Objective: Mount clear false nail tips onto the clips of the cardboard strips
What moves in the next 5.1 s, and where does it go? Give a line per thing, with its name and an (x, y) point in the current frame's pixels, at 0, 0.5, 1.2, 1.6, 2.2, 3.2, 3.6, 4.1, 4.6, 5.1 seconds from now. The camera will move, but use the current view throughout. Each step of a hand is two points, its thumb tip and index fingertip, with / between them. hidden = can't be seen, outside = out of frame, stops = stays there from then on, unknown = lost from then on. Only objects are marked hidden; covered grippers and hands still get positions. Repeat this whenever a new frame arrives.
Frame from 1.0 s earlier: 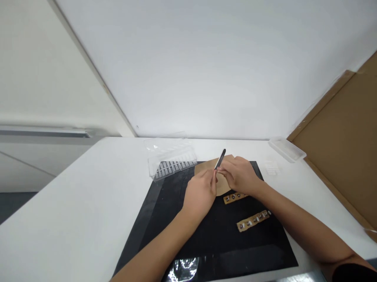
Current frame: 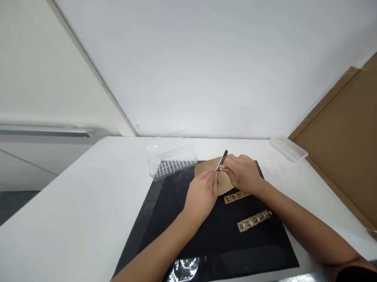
black nail file: (221, 163) (219, 162) (220, 159) (220, 162) (185, 180) (184, 198) stops
clear false nail tip: (220, 168) (218, 170) (223, 156) (219, 168) (247, 179) (235, 201) (234, 196) (236, 195) (238, 201) (239, 203)
left hand: (217, 173)/(217, 184) (216, 171)/(216, 183) (217, 172)/(218, 183) (217, 172)/(217, 183) (179, 188)/(182, 184) (231, 199)/(232, 205) (227, 201)/(237, 194) (230, 203)/(235, 200) (238, 201)/(232, 202) (241, 202)/(230, 203)
right hand: (223, 163)/(226, 168) (221, 164)/(226, 169) (226, 156)/(229, 162) (223, 162)/(226, 168) (250, 179)/(253, 183) (238, 202)/(244, 205) (240, 198)/(247, 206) (242, 196)/(248, 204) (242, 204)/(248, 213) (240, 206)/(247, 215)

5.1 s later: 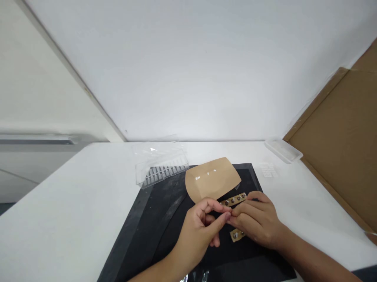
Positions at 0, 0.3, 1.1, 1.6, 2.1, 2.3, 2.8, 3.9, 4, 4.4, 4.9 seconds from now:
clear false nail tip: (230, 213) (230, 213) (228, 210) (228, 210) (228, 211) (228, 210) (226, 205) (221, 203) stops
left hand: (232, 212)/(221, 213) (231, 214)/(219, 211) (231, 211)/(219, 212) (230, 211)/(218, 213) (229, 213)/(217, 213) (229, 211)/(217, 213) (216, 205)/(211, 206) (216, 205)/(219, 206) (215, 206)/(220, 207) (215, 207)/(220, 208) (216, 210)/(222, 213)
right hand: (231, 216)/(239, 226) (227, 217)/(231, 210) (223, 220)/(229, 209) (223, 222)/(231, 207) (225, 224)/(230, 209) (225, 222)/(229, 208) (224, 215)/(227, 201) (219, 209)/(221, 198) (219, 209)/(220, 199) (218, 209)/(221, 201) (218, 208)/(224, 203)

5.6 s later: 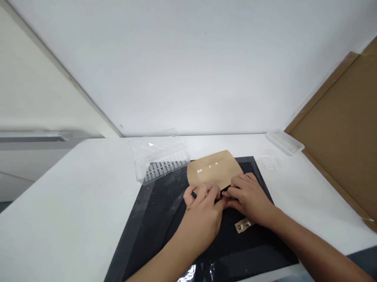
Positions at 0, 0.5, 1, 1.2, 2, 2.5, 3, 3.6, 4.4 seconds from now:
black nail file: (175, 204) (175, 204) (175, 204) (175, 204) (175, 204) (175, 204) (175, 204) (175, 204) (198, 157)
brown paper tray: (214, 170) (214, 173) (213, 168) (213, 166) (207, 160) (206, 164) (215, 177) (218, 181) (218, 181)
clear false nail tip: hidden hidden (207, 190) (207, 190) (206, 191) (205, 192) (236, 165) (244, 153) (242, 162)
left hand: (217, 204)/(223, 206) (206, 197)/(212, 196) (203, 184)/(203, 188) (199, 178)/(201, 180) (196, 174)/(197, 173) (196, 177)/(199, 176) (207, 195)/(206, 198) (175, 216)/(154, 207) (194, 171)/(190, 165)
right hand: (223, 201)/(228, 197) (222, 211)/(226, 193) (230, 200)/(230, 187) (231, 195)/(231, 188) (209, 196)/(209, 189) (210, 199)/(213, 200) (242, 168)/(240, 170) (254, 151)/(251, 158) (246, 162)/(248, 166)

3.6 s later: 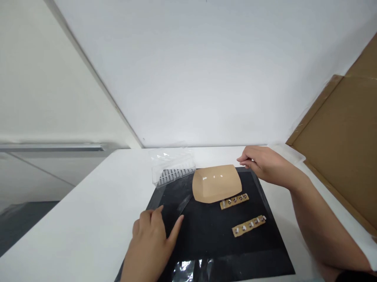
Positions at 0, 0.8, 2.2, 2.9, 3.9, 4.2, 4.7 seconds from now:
black nail file: (184, 204) (201, 164) (216, 173) stops
clear false nail tip: (239, 161) (235, 169) (217, 175) (216, 177) (219, 173) (217, 176) (218, 172)
left hand: (180, 215)/(165, 206) (197, 175)/(194, 171) (214, 180)/(216, 192) stops
right hand: (246, 160)/(244, 165) (238, 169)/(240, 172) (219, 175)/(220, 180) (218, 173)/(221, 178) (220, 170)/(224, 177) stops

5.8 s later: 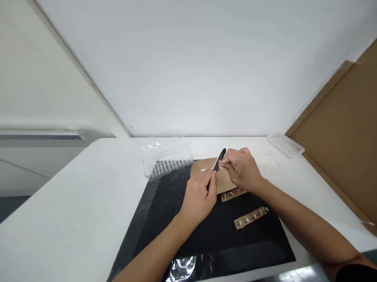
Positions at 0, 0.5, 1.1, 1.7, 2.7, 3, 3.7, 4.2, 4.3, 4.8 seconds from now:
black nail file: (217, 164) (214, 165) (213, 165) (215, 165) (197, 164) (161, 186) (171, 206) stops
brown paper tray: (219, 178) (219, 178) (219, 178) (219, 178) (219, 178) (219, 178) (218, 174) (218, 167) stops
clear false nail tip: (219, 164) (215, 165) (217, 157) (216, 166) (229, 162) (239, 173) (232, 181) (230, 183) (231, 182) (228, 190)
left hand: (216, 174)/(217, 184) (215, 172)/(216, 183) (214, 171)/(213, 184) (214, 172)/(214, 184) (195, 172)/(190, 157) (151, 205)/(156, 203) (206, 201)/(207, 204) (213, 189)/(209, 193) (216, 188)/(212, 191) (231, 193)/(229, 194)
right hand: (221, 159)/(225, 166) (219, 160)/(222, 167) (220, 159)/(223, 166) (219, 160)/(223, 167) (231, 162)/(233, 166) (241, 172)/(245, 176) (237, 181)/(243, 188) (234, 184)/(241, 190) (235, 183)/(242, 189) (233, 192)/(240, 201)

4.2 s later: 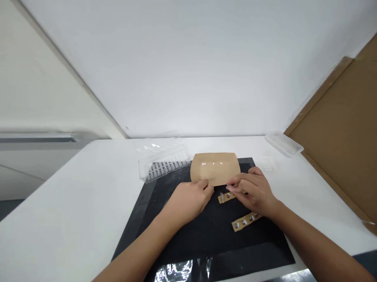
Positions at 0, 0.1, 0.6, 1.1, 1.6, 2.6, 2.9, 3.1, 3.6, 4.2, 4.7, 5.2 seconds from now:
clear false nail tip: (227, 186) (228, 184) (225, 193) (227, 193) (230, 196) (226, 194) (225, 194) (225, 194) (226, 195) stops
left hand: (210, 191)/(206, 195) (213, 190)/(209, 193) (228, 196)/(226, 197) (231, 197)/(230, 197) (232, 197)/(229, 200) (223, 195)/(221, 195) (223, 195)/(221, 195) (222, 195)/(221, 196) (224, 197)/(225, 197) (225, 199)/(229, 198) (227, 199)/(229, 199) (228, 199)/(229, 201)
right hand: (231, 186)/(238, 193) (232, 185)/(240, 191) (230, 194)/(237, 203) (229, 195)/(235, 204) (226, 206)/(232, 195) (231, 198)/(227, 191) (229, 199)/(227, 194) (228, 198)/(226, 194) (228, 198)/(226, 194) (229, 197)/(233, 198) stops

